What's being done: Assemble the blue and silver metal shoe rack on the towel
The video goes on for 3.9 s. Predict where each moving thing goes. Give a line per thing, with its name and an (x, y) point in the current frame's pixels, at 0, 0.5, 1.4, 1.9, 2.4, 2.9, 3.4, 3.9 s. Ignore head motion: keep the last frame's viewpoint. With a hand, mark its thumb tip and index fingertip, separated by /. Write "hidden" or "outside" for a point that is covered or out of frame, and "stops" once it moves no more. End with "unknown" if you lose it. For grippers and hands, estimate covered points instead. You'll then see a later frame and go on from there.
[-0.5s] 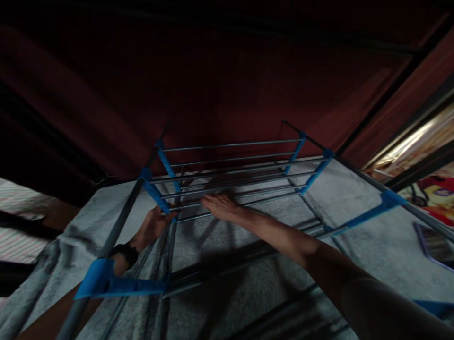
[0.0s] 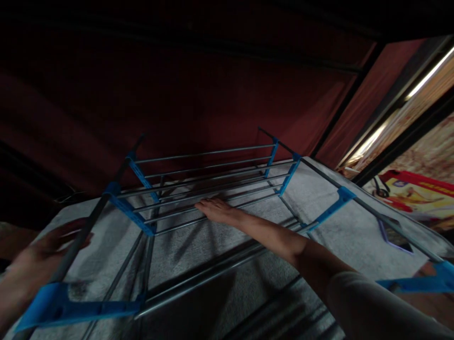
right hand: (206, 208)/(198, 211) (219, 205)/(214, 206) (286, 190)/(285, 184) unknown

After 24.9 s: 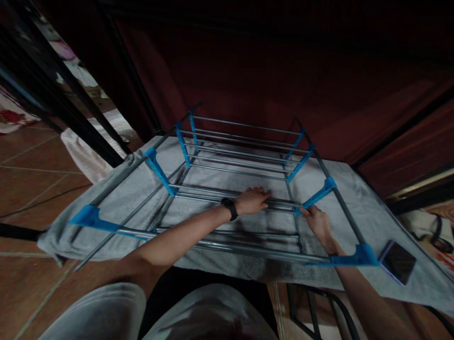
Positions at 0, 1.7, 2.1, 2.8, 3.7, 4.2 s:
left hand: (267, 207)/(269, 201) (232, 251)/(235, 236) (234, 201)/(238, 196) (260, 201)/(260, 202) (262, 200)/(261, 202) (258, 204)/(261, 197)
right hand: (302, 210)/(304, 214) (355, 253)/(341, 251) (328, 221)/(328, 216) (306, 210)/(303, 204) (301, 208)/(301, 203) (303, 210)/(304, 207)

